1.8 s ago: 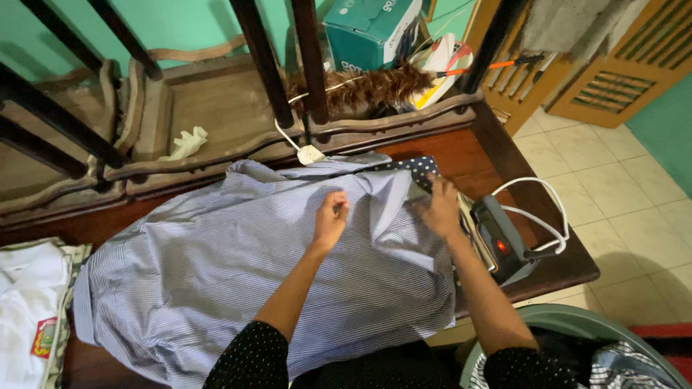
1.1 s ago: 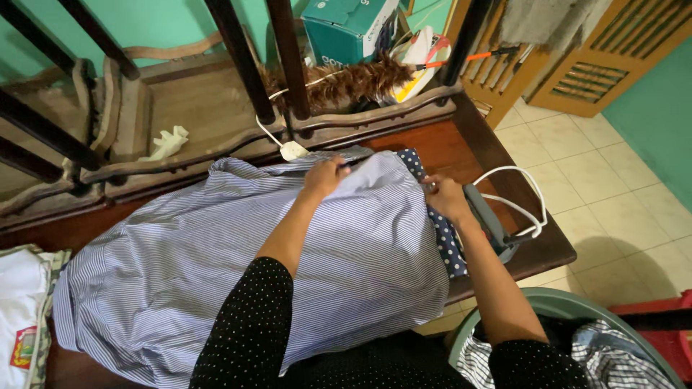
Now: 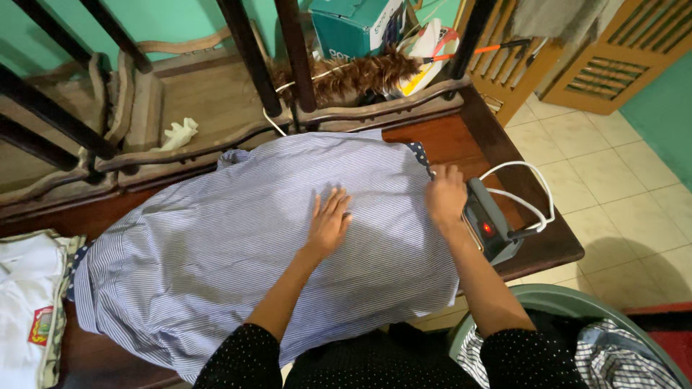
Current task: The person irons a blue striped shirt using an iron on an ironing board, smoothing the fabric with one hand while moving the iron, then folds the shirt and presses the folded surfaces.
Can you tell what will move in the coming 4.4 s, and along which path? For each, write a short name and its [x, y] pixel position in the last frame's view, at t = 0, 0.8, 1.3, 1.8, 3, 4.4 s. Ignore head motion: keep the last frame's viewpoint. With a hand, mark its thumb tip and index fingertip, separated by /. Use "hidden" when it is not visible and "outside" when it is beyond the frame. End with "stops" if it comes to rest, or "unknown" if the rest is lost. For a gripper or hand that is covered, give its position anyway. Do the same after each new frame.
gray iron with white cord: [489, 223] [489, 223] [483, 225] [353, 242] [341, 272] [368, 257]
left hand: [351, 215]/[349, 195] [341, 232]/[336, 209] [353, 249]/[349, 227] [275, 250]/[267, 230] [253, 250]/[254, 239] [280, 221]/[278, 203]
right hand: [431, 179]/[434, 167] [429, 196]/[427, 188] [469, 204]/[488, 188] [323, 238]/[335, 218] [309, 272]/[325, 246] [352, 242]/[369, 232]

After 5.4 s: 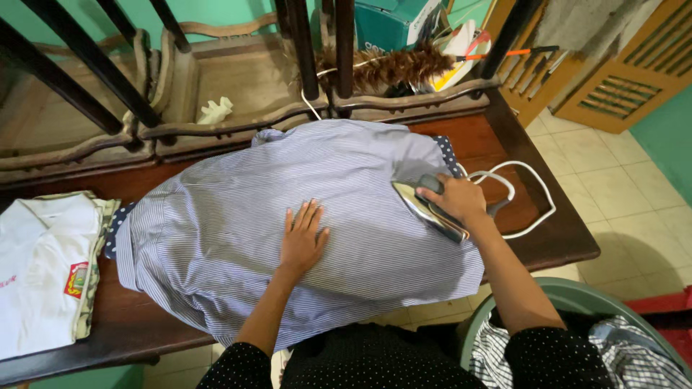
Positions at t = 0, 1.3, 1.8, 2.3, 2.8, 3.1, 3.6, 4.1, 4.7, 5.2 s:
gray iron with white cord: [435, 207] [438, 219] [403, 211] [406, 201] [450, 203] [456, 194] [454, 178] [445, 175] [350, 240] [293, 245]
left hand: [327, 229]/[320, 206] [312, 223]/[303, 203] [316, 212]/[302, 193] [317, 212]/[302, 191] [348, 204]/[341, 184] [382, 223]/[373, 196] [382, 219]/[367, 189] [358, 217]/[351, 195] [263, 251]/[253, 233] [180, 296]/[167, 301]
right hand: [423, 189]/[442, 181] [420, 205]/[444, 192] [387, 199]/[405, 190] [387, 189]/[407, 177] [438, 186]/[462, 180] [442, 176]/[469, 180] [438, 154]/[459, 155] [426, 162]/[448, 160] [335, 248]/[343, 223] [270, 249]/[292, 230]

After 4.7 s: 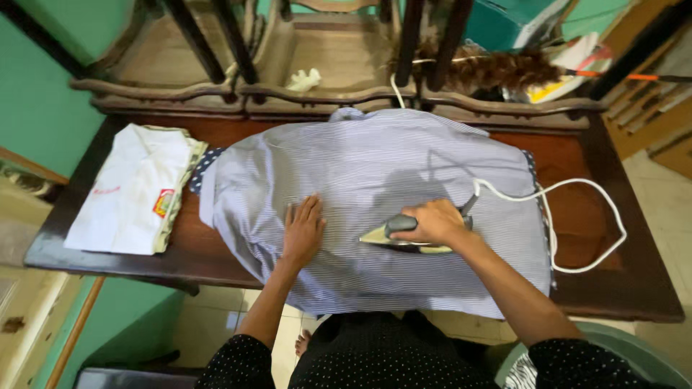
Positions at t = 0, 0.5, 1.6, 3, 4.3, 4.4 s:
blue striped shirt: [373, 211] [363, 215] [345, 212] [318, 193] [330, 197] [331, 201]
gray iron with white cord: [409, 233] [353, 222] [260, 219] [281, 166] [220, 210] [225, 211]
left hand: [321, 221]/[317, 202] [240, 240]/[228, 241] [209, 206]/[195, 201] [214, 192]/[206, 170] [175, 203]/[172, 199] [175, 199]/[171, 191]
right hand: [393, 237]/[405, 216] [332, 220]/[354, 209] [237, 218]/[262, 203] [262, 158]/[291, 147] [200, 212]/[224, 195] [202, 211]/[230, 199]

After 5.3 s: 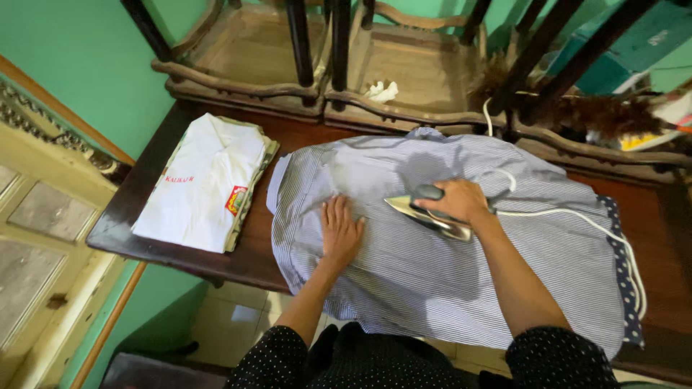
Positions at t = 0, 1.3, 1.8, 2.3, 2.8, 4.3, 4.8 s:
gray iron with white cord: [432, 212] [468, 232] [542, 242] [618, 255] [524, 239] [488, 194] [592, 248]
left hand: [363, 217]/[346, 197] [354, 202]/[353, 177] [397, 229]/[390, 202] [519, 263]/[523, 235] [384, 196]/[385, 189] [430, 203]/[428, 182] [442, 205]/[440, 184]
right hand: [414, 205]/[432, 189] [458, 220]/[485, 223] [531, 217]/[553, 226] [609, 232]/[631, 237] [506, 228]/[513, 214] [468, 179]/[487, 177] [584, 224]/[605, 231]

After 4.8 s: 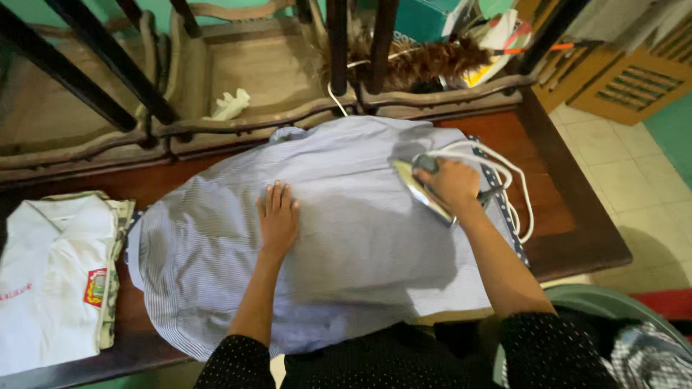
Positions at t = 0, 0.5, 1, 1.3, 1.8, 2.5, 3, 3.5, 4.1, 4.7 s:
blue striped shirt: [319, 236] [319, 236] [319, 236] [319, 236] [319, 236] [319, 236] [319, 236] [333, 215] [331, 195] [320, 200]
gray iron with white cord: [426, 188] [466, 183] [483, 205] [490, 220] [558, 184] [549, 168] stops
left hand: [297, 203]/[288, 184] [385, 207]/[378, 184] [383, 208]/[376, 185] [383, 207]/[377, 185] [417, 207]/[414, 184] [427, 212]/[424, 189] [358, 226]/[348, 208] [291, 221]/[262, 205] [294, 187]/[268, 172] [423, 235]/[425, 216]
right hand: [413, 169]/[438, 165] [451, 164]/[473, 161] [466, 203]/[482, 188] [476, 224]/[483, 210] [558, 183]/[578, 177] [550, 174]/[558, 176] [476, 205]/[489, 186] [417, 181]/[430, 159] [440, 170]/[447, 150] [535, 189]/[571, 197]

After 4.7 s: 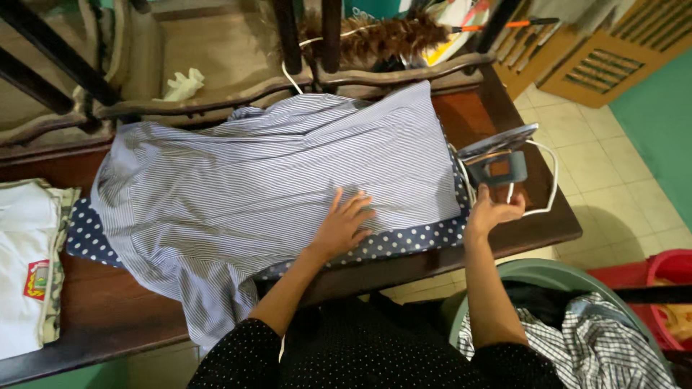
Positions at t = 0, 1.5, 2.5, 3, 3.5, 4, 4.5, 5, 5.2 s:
gray iron with white cord: [497, 160] [401, 202] [331, 238] [410, 190] [378, 207] [401, 191] [437, 208] [415, 204] [388, 211]
left hand: [371, 232]/[373, 212] [323, 266]/[315, 244] [269, 215]/[265, 198] [274, 218]/[268, 196] [293, 243]/[277, 209] [273, 255]/[246, 220] [316, 211]/[309, 190] stops
right hand: [484, 184]/[517, 192] [384, 198]/[395, 184] [311, 226]/[336, 212] [396, 168]/[424, 159] [360, 209]/[373, 199] [382, 177]/[404, 166] [424, 184]/[451, 179] [396, 187]/[419, 178] [368, 214]/[378, 190]

